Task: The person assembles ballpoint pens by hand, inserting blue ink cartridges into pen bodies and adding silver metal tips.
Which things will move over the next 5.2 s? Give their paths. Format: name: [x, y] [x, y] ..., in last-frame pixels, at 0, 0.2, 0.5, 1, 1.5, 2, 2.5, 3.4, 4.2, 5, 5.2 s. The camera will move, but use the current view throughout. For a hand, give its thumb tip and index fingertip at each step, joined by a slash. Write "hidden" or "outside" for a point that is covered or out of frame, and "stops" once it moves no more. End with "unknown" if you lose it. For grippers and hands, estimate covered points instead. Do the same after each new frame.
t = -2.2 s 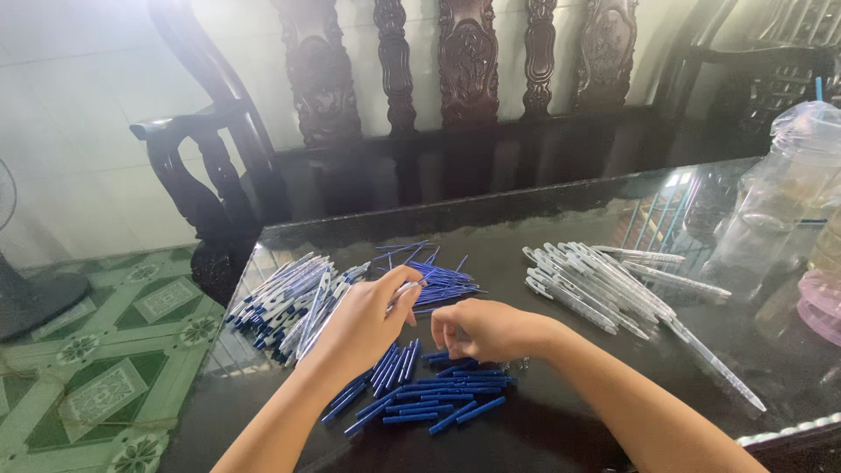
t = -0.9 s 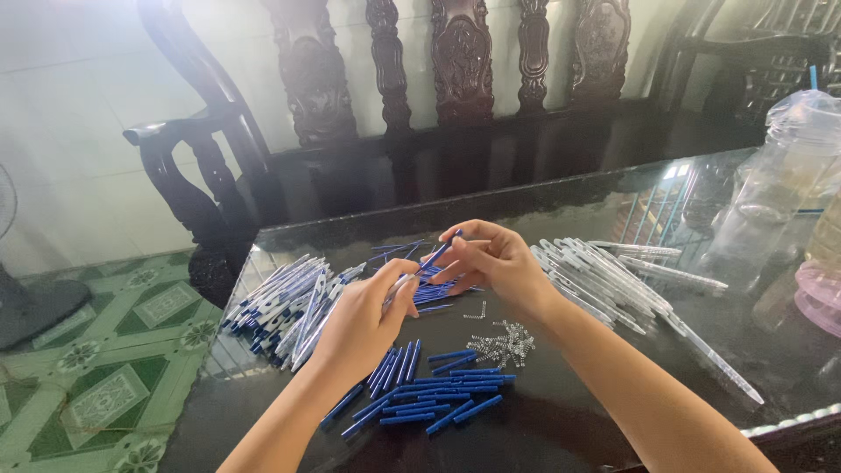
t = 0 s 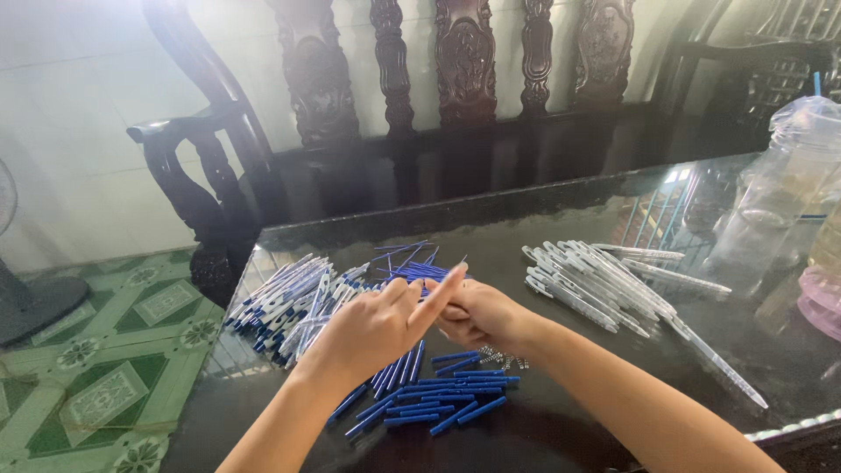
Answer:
clear white pen barrel: [418, 301] [366, 287] [313, 272] hidden hidden hidden hidden hidden hidden hidden hidden
clear white pen barrel: hidden hidden hidden hidden hidden [447, 318] [428, 319] [432, 303] [425, 301] [415, 296] [418, 312]
left hand: [421, 309]/[448, 282] [357, 288]/[371, 259] [315, 296]/[312, 269] [327, 287]/[317, 270] [341, 280]/[335, 267] [456, 312]/[453, 313] [433, 320]/[437, 316] [435, 316]/[445, 294] [430, 308]/[437, 271] [421, 306]/[428, 280] [419, 316]/[430, 314]
right hand: [430, 275]/[463, 313] [444, 255]/[447, 309] [510, 278]/[520, 276] [543, 279]/[544, 277] [543, 277]/[542, 277] [444, 290]/[438, 275] [528, 286]/[513, 274] [458, 254]/[447, 252] [450, 257]/[444, 244] [459, 290]/[452, 286] [464, 247]/[459, 242]

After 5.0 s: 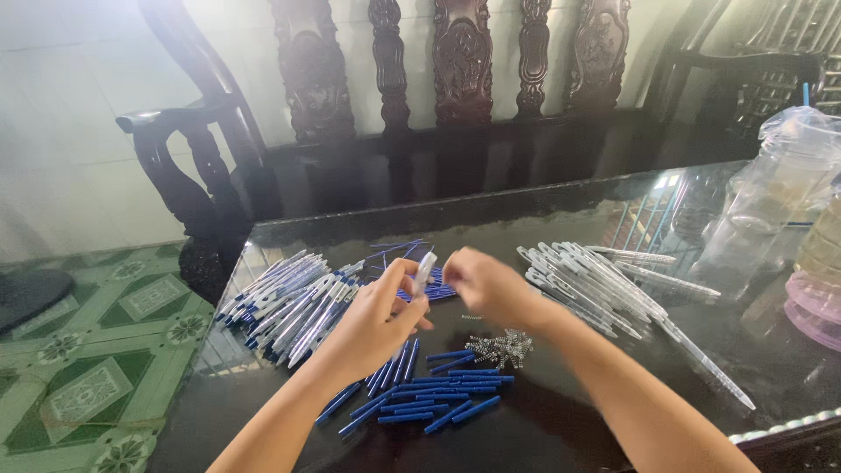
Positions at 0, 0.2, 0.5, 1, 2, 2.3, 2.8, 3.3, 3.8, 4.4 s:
clear white pen barrel: [415, 292] [418, 308] [419, 304] [420, 306] [403, 295] [405, 300] [403, 302] [409, 294] [388, 304] [318, 266]
blue ink cartridge: hidden [481, 222] [472, 229] [458, 250] [424, 261] [434, 264] [430, 274] hidden hidden hidden
blue pen plunger tube: [448, 355] [448, 355] [448, 355] [448, 355] [444, 308] [467, 236] [456, 248] [438, 285] hidden hidden
left hand: [421, 302]/[428, 276] [419, 311]/[430, 309] [425, 309]/[428, 316] [442, 299]/[439, 309] [417, 283]/[425, 286] [428, 293]/[433, 285] [428, 297]/[434, 284] [418, 301]/[422, 242] [418, 298]/[450, 261] [316, 282]/[331, 253]
right hand: [457, 287]/[451, 283] [465, 244]/[460, 239] [453, 256]/[456, 248] [446, 261]/[426, 262] [447, 299]/[430, 299] [483, 217]/[471, 218] [475, 224]/[462, 225] [430, 280]/[439, 303] [430, 279]/[472, 305] [516, 262]/[526, 268]

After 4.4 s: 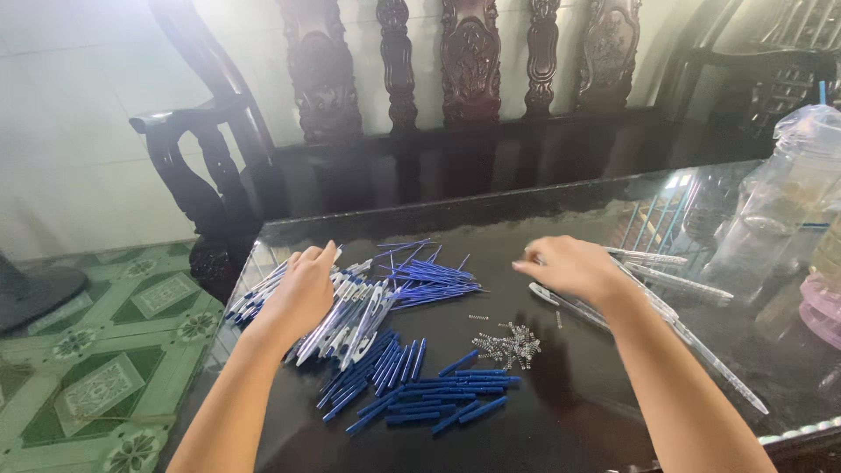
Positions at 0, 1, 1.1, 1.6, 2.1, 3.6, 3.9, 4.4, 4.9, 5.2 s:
clear white pen barrel: hidden [523, 273] [473, 273] [393, 304] [414, 315] [416, 291] [411, 290] [411, 297] [419, 298] [418, 294]
blue ink cartridge: hidden hidden hidden hidden hidden hidden hidden hidden [486, 216] [474, 243]
left hand: [320, 283]/[334, 254] [402, 290]/[388, 290] [425, 291]/[406, 308] [410, 270]/[422, 294] [422, 320]/[409, 331] [425, 303]/[426, 313] [416, 296]/[413, 313] [412, 302]/[409, 321] [420, 304]/[421, 308] [424, 302]/[423, 298]
right hand: [519, 264]/[530, 270] [499, 266]/[511, 274] [471, 277]/[455, 287] [465, 300]/[468, 299] [457, 302]/[458, 301] [439, 283]/[423, 271] [454, 299]/[443, 290] [467, 293]/[461, 299] [457, 255]/[455, 234] [436, 274]/[443, 260]

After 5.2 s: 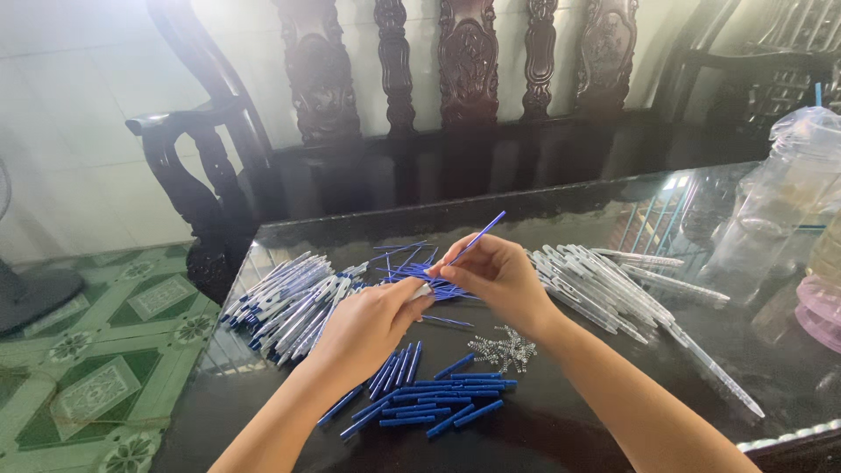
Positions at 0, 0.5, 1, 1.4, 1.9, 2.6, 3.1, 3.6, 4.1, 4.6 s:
clear white pen barrel: [415, 296] [404, 298] [396, 292] [399, 299] [398, 300] [399, 296] [388, 309] [319, 265] hidden hidden
blue ink cartridge: [470, 244] [442, 266] [433, 262] [438, 268] [436, 269] hidden hidden hidden hidden hidden
blue pen plunger tube: [455, 367] [455, 367] [468, 292] [479, 231] [478, 234] [443, 279] hidden hidden hidden hidden
left hand: [421, 304]/[420, 300] [426, 288]/[444, 277] [421, 282]/[429, 279] [419, 296]/[432, 282] [416, 298]/[432, 280] [414, 300]/[418, 270] [420, 308]/[448, 269] [328, 298]/[325, 274] [353, 296]/[341, 287] [439, 307]/[418, 301]
right hand: [433, 275]/[440, 261] [433, 274]/[412, 251] [455, 360]/[451, 351] [477, 232]/[470, 229] [477, 231]/[467, 228] [446, 280]/[441, 277] [431, 292]/[462, 318] [541, 289]/[545, 285] [543, 281]/[539, 289] [456, 290]/[457, 286]

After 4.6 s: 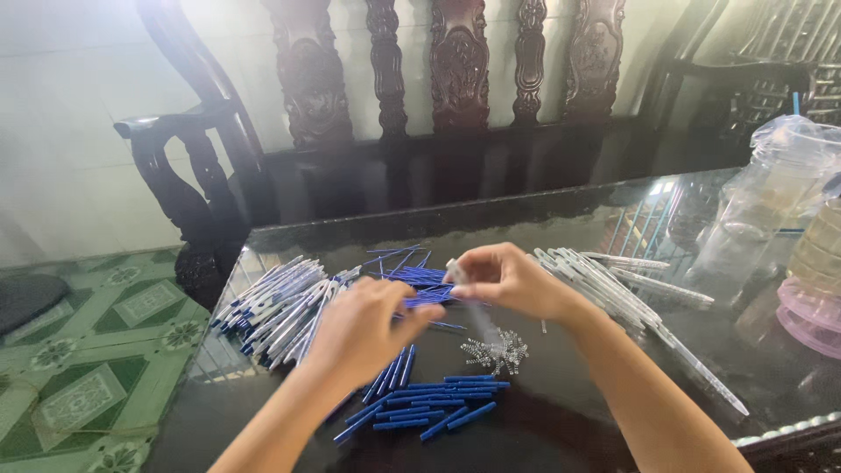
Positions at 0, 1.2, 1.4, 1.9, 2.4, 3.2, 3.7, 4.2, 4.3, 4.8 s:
clear white pen barrel: [476, 310] [431, 351] [427, 350] [426, 336] [415, 331] [418, 317] [416, 317] [408, 330] [406, 328] [381, 305]
blue ink cartridge: hidden hidden hidden hidden hidden [468, 243] [461, 252] [446, 289] [443, 289] [412, 271]
left hand: [432, 309]/[411, 303] [445, 348]/[439, 328] [439, 343]/[432, 329] [438, 334]/[431, 318] [425, 326]/[421, 306] [419, 324]/[411, 315] [420, 320]/[412, 314] [440, 313]/[435, 334] [435, 311]/[439, 317] [406, 297]/[414, 277]
right hand: [449, 292]/[450, 288] [452, 283]/[448, 285] [448, 283]/[442, 286] [453, 281]/[446, 286] [439, 316]/[438, 313] [456, 256]/[452, 262] [449, 268]/[447, 269] [431, 285]/[391, 271] [429, 285]/[395, 267] [419, 374]/[417, 364]

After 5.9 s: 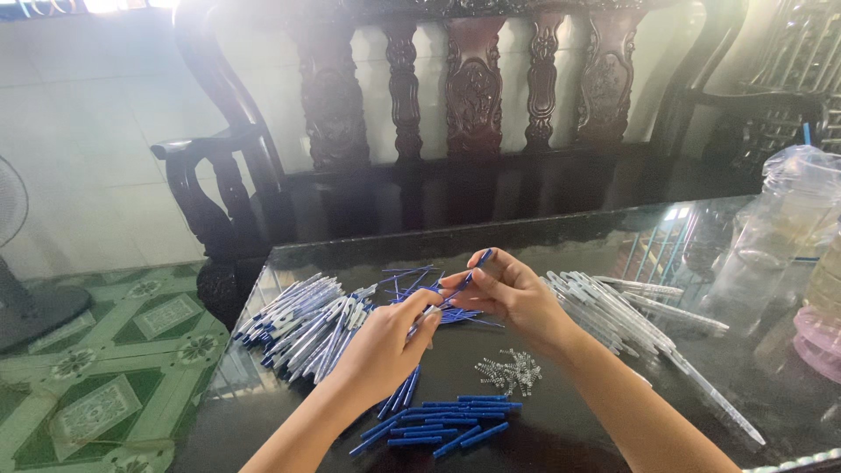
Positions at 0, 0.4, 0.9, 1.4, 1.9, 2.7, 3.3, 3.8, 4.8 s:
clear white pen barrel: [415, 326] [413, 323] [410, 315] [412, 314] [423, 324] [353, 298] hidden hidden hidden
blue pen plunger tube: [474, 269] [455, 284] [455, 280] [446, 293] [450, 301] hidden hidden hidden hidden
left hand: [438, 316]/[444, 309] [436, 314]/[440, 306] [429, 311]/[434, 297] [431, 310]/[432, 284] [434, 336]/[444, 293] [345, 321]/[349, 307] [401, 321]/[398, 305] [441, 316]/[440, 340] [450, 337]/[415, 354]
right hand: [473, 273]/[469, 271] [469, 274]/[454, 265] [472, 275]/[465, 264] [462, 289]/[454, 285] [451, 309]/[461, 321] [545, 296]/[551, 297] [519, 310]/[529, 308] [469, 313]/[478, 317] [491, 335]/[493, 339]

